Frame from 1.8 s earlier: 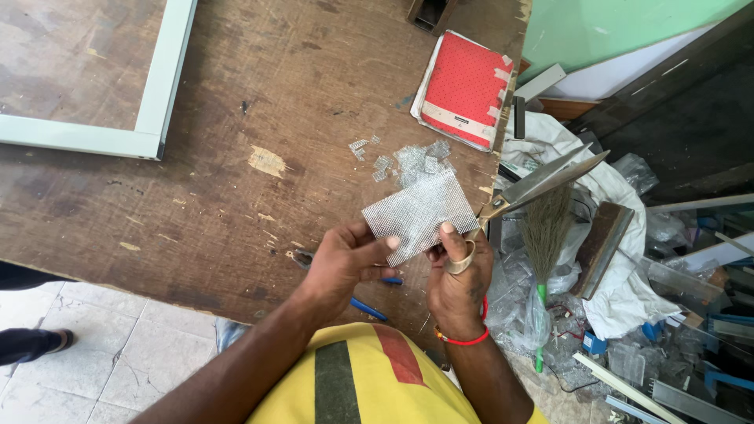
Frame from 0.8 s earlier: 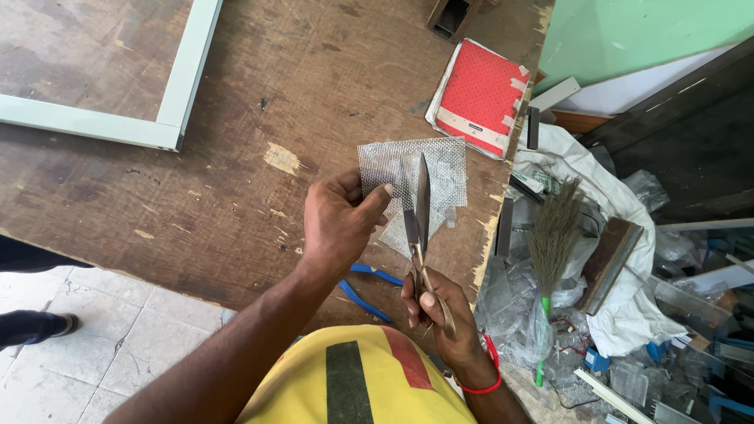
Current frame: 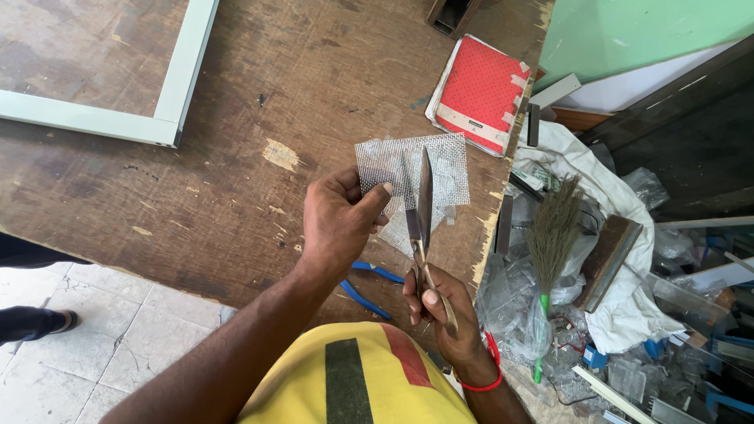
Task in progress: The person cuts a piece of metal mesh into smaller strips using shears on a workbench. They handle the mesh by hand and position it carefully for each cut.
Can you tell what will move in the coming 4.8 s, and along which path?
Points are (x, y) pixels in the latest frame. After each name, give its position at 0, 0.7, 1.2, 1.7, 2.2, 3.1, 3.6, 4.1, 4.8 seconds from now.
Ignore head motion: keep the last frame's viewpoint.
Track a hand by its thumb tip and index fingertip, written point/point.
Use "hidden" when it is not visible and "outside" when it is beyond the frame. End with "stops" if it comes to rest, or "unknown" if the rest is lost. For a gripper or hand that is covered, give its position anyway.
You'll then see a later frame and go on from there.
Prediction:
wire mesh sheet: (411, 173) (410, 175) (395, 185) (402, 202) (385, 202) (382, 167) (394, 161) (407, 179) (404, 181)
left hand: (386, 186)/(387, 178) (387, 192)/(390, 190) (384, 176)/(380, 187) (395, 192)/(388, 209) (395, 196)/(383, 216) (370, 175)/(374, 176) (394, 183)/(392, 188) (406, 195)/(399, 193) (406, 196)/(399, 196)
right hand: (433, 291)/(407, 292) (421, 284)/(409, 297) (407, 294)/(402, 308) (419, 290)/(406, 300) (413, 288)/(405, 304) (433, 283)/(415, 294) (415, 289)/(399, 294) (423, 288)/(404, 293) (415, 283)/(406, 300)

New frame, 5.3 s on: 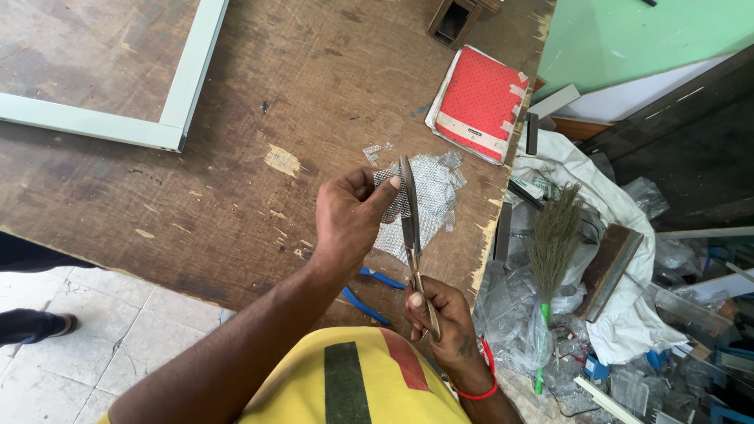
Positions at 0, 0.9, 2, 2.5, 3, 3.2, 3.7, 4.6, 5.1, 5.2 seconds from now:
large metal shears: (412, 250) (428, 251) (416, 244) (418, 242) (417, 240) (433, 240) (457, 239) (425, 253) (419, 257) (414, 257)
wire mesh sheet: (392, 191) (382, 181) (401, 188) (403, 191) (402, 190) (392, 187) (369, 192) (368, 181) (374, 174) (377, 173)
left hand: (398, 184)/(394, 191) (389, 183)/(386, 184) (404, 196)/(401, 191) (406, 199)/(401, 194) (407, 198)/(402, 194) (395, 192)/(389, 184) (370, 226)/(367, 211) (363, 183)/(363, 177) (369, 180)/(364, 165) (372, 183)/(365, 162)
right hand: (414, 292)/(407, 309) (436, 292)/(413, 300) (422, 285)/(403, 292) (423, 282)/(408, 295) (417, 281)/(409, 299) (431, 276)/(419, 289) (453, 274)/(440, 290) (430, 290)/(413, 299) (425, 291)/(409, 302) (421, 293)/(406, 305)

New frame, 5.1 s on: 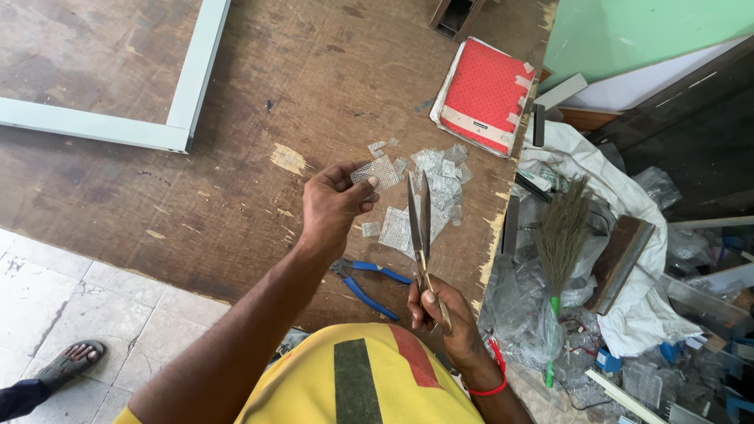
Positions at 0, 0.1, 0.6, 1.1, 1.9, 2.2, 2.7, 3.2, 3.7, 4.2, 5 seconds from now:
large metal shears: (422, 257) (418, 256) (412, 248) (422, 243) (422, 241) (421, 242) (430, 245) (420, 251) (418, 248) (422, 242) (423, 250)
wire mesh sheet: (376, 175) (378, 174) (395, 187) (403, 191) (401, 193) (400, 193) (396, 192) (393, 177) (401, 189) (408, 199) (397, 194)
left hand: (371, 181)/(366, 166) (374, 184)/(367, 163) (393, 191)/(391, 184) (404, 197)/(402, 193) (404, 198)/(401, 194) (403, 200)/(400, 195) (398, 195)/(396, 191) (387, 186)/(391, 185) (400, 197)/(398, 198) (408, 206)/(404, 207) (394, 199)/(394, 195)

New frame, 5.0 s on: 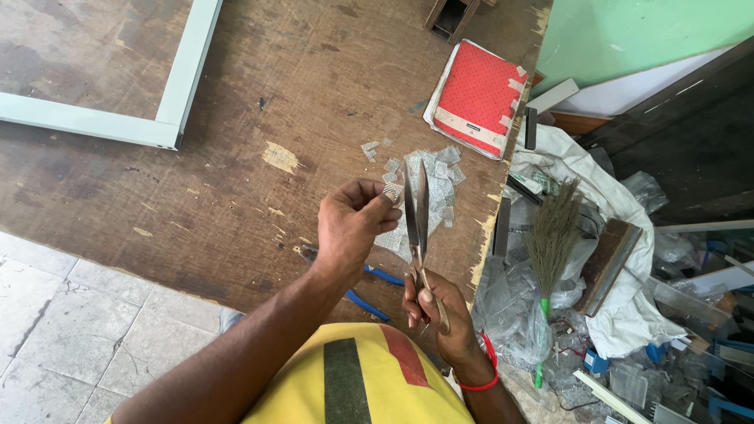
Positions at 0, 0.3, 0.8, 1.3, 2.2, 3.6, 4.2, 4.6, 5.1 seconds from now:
large metal shears: (418, 250) (416, 253) (412, 250) (415, 244) (435, 243) (474, 235) (491, 225) (415, 263) (417, 247)
wire mesh sheet: (392, 193) (393, 185) (398, 188) (403, 198) (388, 188) (361, 173) stops
wire mesh offcut: (392, 236) (392, 236) (392, 236) (392, 236) (392, 236) (417, 220) (406, 204) (384, 170) (411, 187)
left hand: (389, 198)/(390, 195) (391, 194)/(384, 182) (397, 197)/(395, 185) (399, 202)/(397, 194) (387, 189)/(385, 179) (416, 252)/(399, 195) (393, 213)/(388, 211) (372, 182)/(370, 183) (402, 198)/(396, 200)
right hand: (425, 289)/(407, 298) (425, 294)/(406, 301) (419, 290)/(403, 299) (421, 285)/(406, 295) (434, 277)/(420, 291) (443, 268)/(441, 272) (446, 257)/(451, 258) (420, 299)/(403, 305) (423, 284)/(402, 290)

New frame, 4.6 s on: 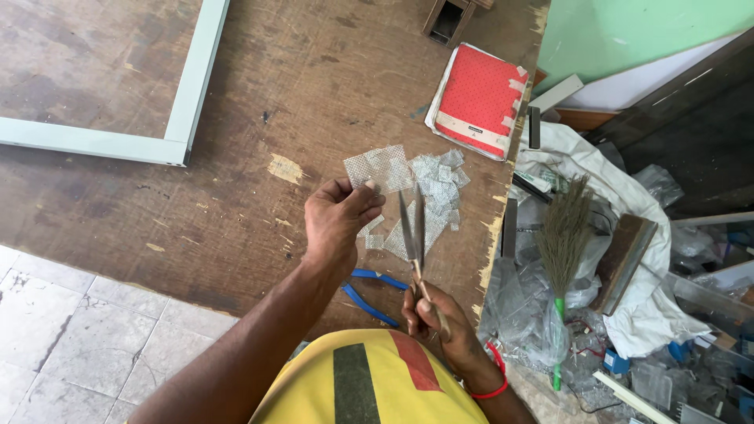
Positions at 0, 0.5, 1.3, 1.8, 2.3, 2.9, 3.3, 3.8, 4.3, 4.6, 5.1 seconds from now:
large metal shears: (417, 264) (418, 247) stops
wire mesh offcut: (378, 172) (406, 188) (410, 190) (406, 192) (404, 192) (387, 201) (387, 201) (386, 190) (392, 192) (399, 203) (398, 206)
left hand: (371, 185)/(369, 186) (400, 199)/(395, 201) (404, 206)/(399, 209) (402, 206)/(399, 210) (404, 206)/(402, 210) (394, 192)/(387, 205) (395, 195)/(389, 206) (388, 195)/(387, 204) (399, 203)/(391, 208) (407, 214)/(399, 216) (407, 218)/(398, 223)
right hand: (423, 299)/(407, 306) (425, 284)/(405, 290) (427, 285)/(408, 292) (429, 287)/(408, 292) (425, 283)/(412, 296) (421, 290)/(414, 304) (421, 291)/(417, 305) (433, 288)/(417, 299) (428, 291)/(410, 298) (430, 288)/(410, 294) (431, 286)/(417, 302)

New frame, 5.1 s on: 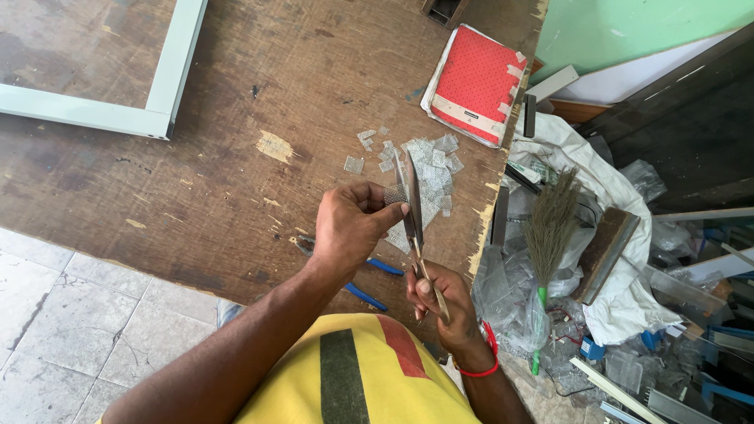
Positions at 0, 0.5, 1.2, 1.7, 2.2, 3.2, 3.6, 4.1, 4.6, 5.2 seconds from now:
wire mesh offcut: (397, 197) (392, 197) (384, 189) (391, 185) (394, 195) stops
left hand: (404, 209)/(394, 213) (402, 209)/(390, 212) (382, 187)/(387, 196) (384, 189)/(383, 180) (394, 198)/(388, 195) (393, 203)/(390, 196) (394, 203)/(392, 197) (387, 202)/(390, 188) (384, 191)/(384, 183) (393, 201)/(384, 190)

